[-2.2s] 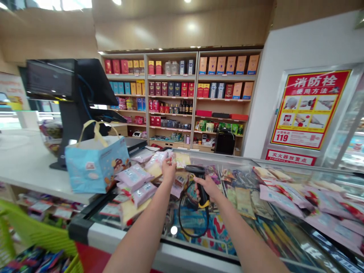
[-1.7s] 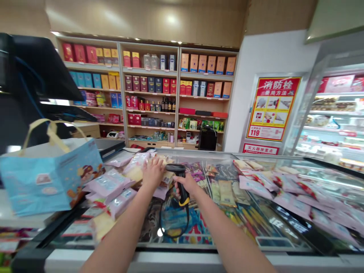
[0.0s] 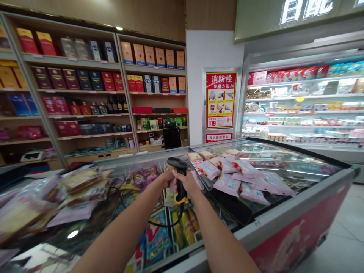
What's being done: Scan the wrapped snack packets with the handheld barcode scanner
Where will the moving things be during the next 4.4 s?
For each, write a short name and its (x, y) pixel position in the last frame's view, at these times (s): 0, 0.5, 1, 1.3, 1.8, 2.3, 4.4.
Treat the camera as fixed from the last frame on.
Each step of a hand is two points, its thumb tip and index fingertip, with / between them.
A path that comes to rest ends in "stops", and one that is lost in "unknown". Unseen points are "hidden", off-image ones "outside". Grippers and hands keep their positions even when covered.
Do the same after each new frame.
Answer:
black and yellow barcode scanner: (180, 176) (179, 184) (177, 190) (175, 189) (148, 201) (74, 243) (176, 176)
pink snack packet: hidden (154, 171) (153, 171) (153, 171) (113, 188) outside hidden
right hand: (171, 172)/(176, 176) (170, 179)/(174, 183) (168, 185)/(173, 187) (166, 186)/(172, 189) (135, 199)/(143, 204) (45, 252)/(64, 246) (256, 163)/(256, 158)

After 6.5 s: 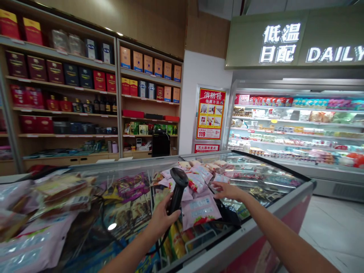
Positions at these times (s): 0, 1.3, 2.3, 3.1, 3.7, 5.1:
black and yellow barcode scanner: (177, 190) (178, 190) (183, 192) (163, 205) (164, 209) (78, 230)
pink snack packet: hidden (152, 203) (146, 199) (141, 176) (136, 178) (37, 199)
left hand: (179, 211)/(179, 193) (181, 211)/(180, 194) (154, 195)/(147, 193) (138, 184)/(135, 182) (132, 186)/(130, 182) (21, 213)/(19, 209)

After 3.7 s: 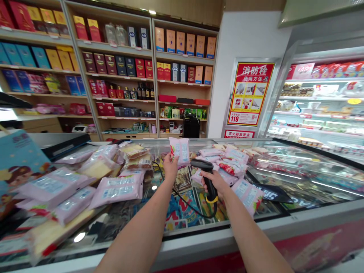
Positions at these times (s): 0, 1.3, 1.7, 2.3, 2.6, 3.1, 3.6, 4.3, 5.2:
black and yellow barcode scanner: (207, 178) (152, 178) (125, 183) (180, 167) (210, 166) (210, 166) (210, 168) (205, 173) (132, 177)
pink snack packet: (179, 151) (120, 155) (105, 158) (70, 164) stops
pink snack packet: hidden (204, 175) (204, 175) (204, 175) (204, 175) (203, 178) (200, 164) (177, 152) (96, 160)
left hand: (177, 156)/(175, 153) (117, 161)/(115, 159) unknown
right hand: (198, 172)/(201, 176) (141, 173)/(147, 175) (109, 180)/(121, 181) (171, 163)/(175, 168) (203, 161)/(204, 163) (204, 161)/(205, 164) (205, 162)/(204, 164) (197, 171)/(201, 174) (115, 178)/(127, 176)

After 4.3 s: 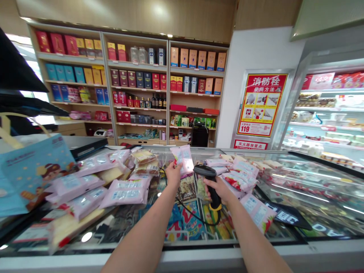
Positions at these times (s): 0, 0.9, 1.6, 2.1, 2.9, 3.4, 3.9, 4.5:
black and yellow barcode scanner: (210, 184) (140, 182) (166, 176) (223, 177) (222, 180) (218, 185) stops
pink snack packet: (183, 160) (111, 163) (114, 166) stops
pink snack packet: hidden (224, 190) (224, 190) (213, 172) (195, 155) (197, 158) (196, 158) (196, 163)
left hand: (182, 164)/(180, 162) (117, 163)/(105, 153) (131, 166)/(134, 158) (213, 180)/(212, 175) (192, 159)/(190, 157) (192, 163)/(195, 159) (191, 163)/(196, 160) (188, 164)/(190, 164)
right hand: (202, 181)/(206, 185) (126, 181)/(135, 180) (156, 172)/(161, 176) (217, 172)/(217, 175) (216, 174)/(215, 176) (210, 179)/(210, 181) stops

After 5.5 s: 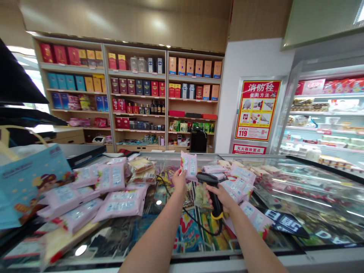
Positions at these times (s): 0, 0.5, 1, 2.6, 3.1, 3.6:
black and yellow barcode scanner: (213, 192) (194, 189) (137, 193) (229, 191) (223, 190) (207, 188)
pink snack packet: (189, 165) (167, 168) hidden (95, 179) stops
pink snack packet: (254, 219) (254, 219) (254, 219) hidden (203, 196) (179, 175)
left hand: (187, 168)/(184, 168) (169, 171)/(166, 169) unknown
right hand: (204, 186)/(207, 189) (184, 185)/(189, 187) (124, 189)/(133, 190) (221, 187)/(221, 187) (216, 188)/(215, 188) (199, 177)/(201, 183)

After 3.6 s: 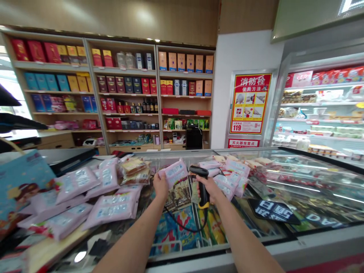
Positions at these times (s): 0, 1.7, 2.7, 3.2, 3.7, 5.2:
black and yellow barcode scanner: (202, 184) (125, 193) (185, 177) (224, 179) (222, 181) (197, 192)
pink snack packet: (173, 174) (90, 177) (91, 171) stops
pink snack packet: (226, 185) (226, 185) (226, 185) (226, 185) hidden (165, 183)
left hand: (164, 171)/(164, 174) (84, 182)/(82, 178) (165, 177)/(168, 174) (216, 177)/(213, 181) unknown
right hand: (193, 174)/(195, 180) (110, 188)/(120, 190) (177, 172)/(181, 177) (218, 174)/(219, 180) (217, 176)/(216, 178) (189, 193)/(193, 195)

